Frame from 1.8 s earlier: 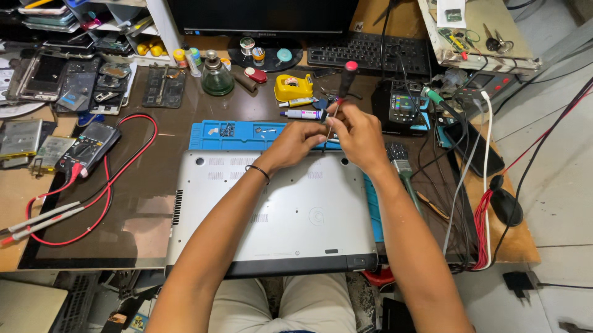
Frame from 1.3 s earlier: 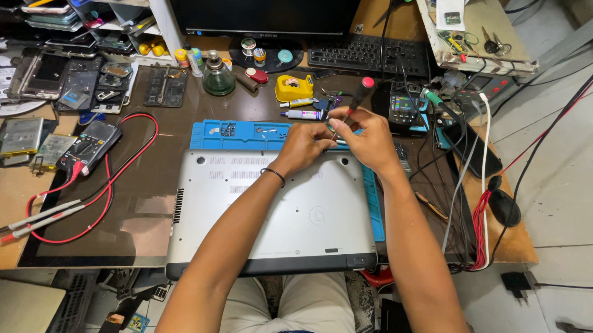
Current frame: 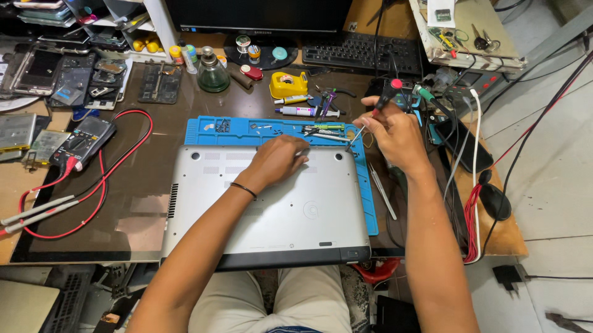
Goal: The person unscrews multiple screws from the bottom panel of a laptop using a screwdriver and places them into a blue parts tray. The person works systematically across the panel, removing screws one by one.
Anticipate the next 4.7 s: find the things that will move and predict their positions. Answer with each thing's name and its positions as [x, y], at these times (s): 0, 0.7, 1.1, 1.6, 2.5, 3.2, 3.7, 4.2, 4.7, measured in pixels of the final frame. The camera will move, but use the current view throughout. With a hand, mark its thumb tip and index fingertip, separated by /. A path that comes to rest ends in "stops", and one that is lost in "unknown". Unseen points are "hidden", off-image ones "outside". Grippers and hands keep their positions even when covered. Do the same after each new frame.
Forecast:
screwdriver with black and red handle: [375, 113] [399, 127] [380, 136] [378, 135] [318, 128] [307, 130] [307, 154] [308, 180] [309, 180]
left hand: [304, 159]/[308, 148] [328, 171]/[340, 161] [355, 169]/[363, 160] [366, 168]/[356, 159] [264, 175]/[274, 160] [291, 167]/[299, 157] [294, 196]/[302, 189] [293, 206]/[293, 202] [299, 205]/[295, 201]
right hand: [363, 118]/[363, 104] [388, 134]/[391, 124] [370, 144]/[369, 136] [369, 141]/[371, 138] [308, 136]/[308, 134] [297, 140]/[291, 123] [300, 168]/[293, 150] [296, 190]/[294, 184] [289, 191]/[291, 183]

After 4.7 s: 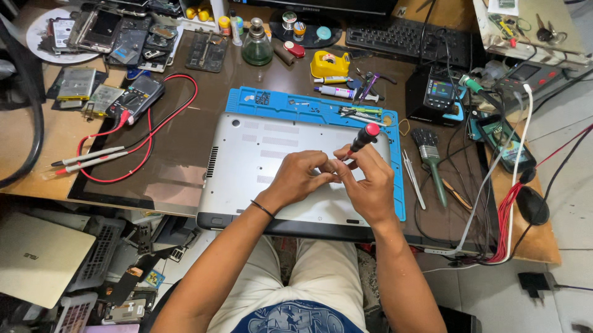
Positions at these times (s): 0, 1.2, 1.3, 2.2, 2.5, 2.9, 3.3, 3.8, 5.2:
screwdriver with black and red handle: [351, 153] [505, 211] [500, 209] [316, 184] [267, 179] [235, 178] [211, 187] [198, 194] [188, 192]
left hand: [336, 178]/[332, 173] [244, 233]/[238, 209] [241, 233]/[234, 210] [230, 233]/[206, 212] [220, 232]/[205, 213] [207, 220]/[212, 209] [210, 218]/[214, 213] stops
right hand: [333, 159]/[336, 152] [472, 214]/[475, 210] [467, 213]/[469, 209] [288, 194]/[293, 186] [242, 195]/[244, 186] [215, 199]/[212, 189] [191, 208]/[184, 193] [177, 206]/[167, 186] [151, 203]/[165, 180]

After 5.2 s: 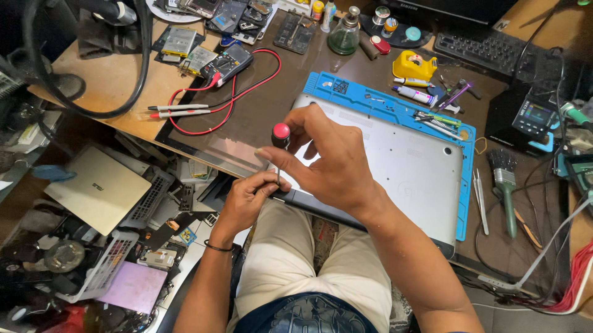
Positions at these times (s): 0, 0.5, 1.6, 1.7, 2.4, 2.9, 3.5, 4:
left hand: [279, 184]/[287, 184] [278, 185]/[288, 178] [286, 182]/[288, 175] [287, 181]/[281, 178] [292, 182]/[287, 180] [284, 182]/[277, 176] [291, 180]/[282, 161] [292, 178]/[283, 173]
right hand: [266, 150]/[285, 131] [268, 158]/[272, 126] [283, 157]/[273, 113] [279, 169]/[270, 133] [267, 161]/[269, 148] [267, 159]/[261, 144] [264, 168]/[261, 147] [275, 164]/[273, 148]

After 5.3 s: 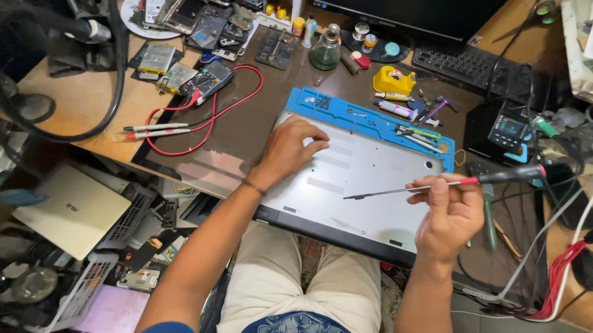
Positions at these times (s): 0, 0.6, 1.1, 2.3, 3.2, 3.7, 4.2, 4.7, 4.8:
screwdriver with black and red handle: [468, 181] [483, 197] [358, 151] [256, 153] [256, 144] [266, 147] [262, 149] [262, 145] [266, 145]
left hand: [324, 144]/[326, 139] [378, 123]/[376, 121] [284, 136]/[292, 133] [262, 179]/[268, 176] [264, 173]/[269, 169] [278, 180]/[270, 166] [278, 178]/[260, 173] [273, 174]/[256, 176] [276, 178]/[267, 168]
right hand: [444, 180]/[445, 177] [459, 194]/[460, 191] [336, 159]/[340, 153] [235, 155]/[255, 131] [260, 134]/[245, 95] [251, 156]/[247, 122] [255, 157]/[254, 144] [253, 161]/[253, 150] [258, 158]/[253, 146]

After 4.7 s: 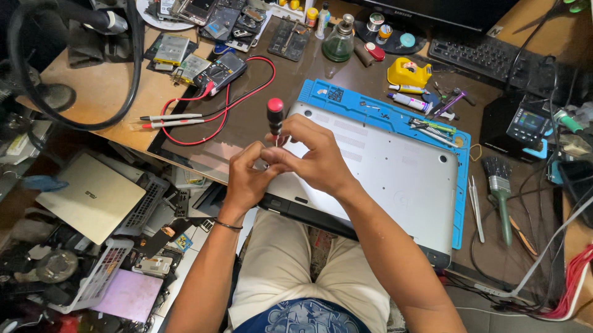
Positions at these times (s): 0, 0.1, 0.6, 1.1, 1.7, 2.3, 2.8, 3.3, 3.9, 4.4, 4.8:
screwdriver with black and red handle: [276, 134] [280, 134] [281, 138] [328, 115] [372, 116] [355, 122] [346, 118] [346, 121] [338, 122] [352, 117] [356, 121]
left hand: [286, 164]/[269, 166] [289, 167]/[280, 158] [289, 172]/[279, 156] [283, 176]/[284, 169] [295, 159]/[300, 154] [334, 149]/[340, 147] [333, 150]/[333, 150] [335, 151]/[337, 147] [333, 151]/[334, 150] [330, 151]/[334, 147] [331, 162]/[334, 152]
right hand: [267, 150]/[267, 138] [272, 146]/[267, 135] [277, 152]/[275, 146] [309, 133]/[305, 127] [356, 129]/[354, 123] [346, 131]/[349, 103] [355, 106]/[367, 68] [358, 109]/[374, 55] [337, 136]/[343, 122] [348, 128]/[346, 112] [340, 132]/[345, 123]

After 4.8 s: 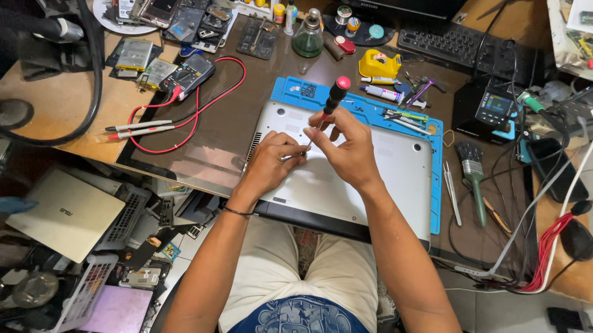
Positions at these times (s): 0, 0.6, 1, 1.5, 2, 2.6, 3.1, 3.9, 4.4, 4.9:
screwdriver with black and red handle: [324, 117] [320, 118] [336, 111] [358, 102] [332, 86] [318, 91] [314, 88] [309, 83] [315, 82] [314, 82]
left hand: [305, 160]/[308, 150] [313, 153]/[305, 149] [297, 165]/[298, 143] [297, 149]/[300, 144] [300, 123]/[310, 109] [309, 125]/[317, 121] [303, 124]/[311, 124] [308, 122]/[311, 118] [308, 121]/[313, 115] [311, 123]/[310, 121]
right hand: [307, 130]/[311, 121] [306, 133]/[308, 121] [322, 124]/[320, 110] [338, 118]/[337, 102] [320, 99]/[319, 91] [310, 105]/[303, 94] [310, 65]/[325, 57] [308, 90]/[302, 76] [311, 99]/[306, 88] [308, 101]/[303, 93]

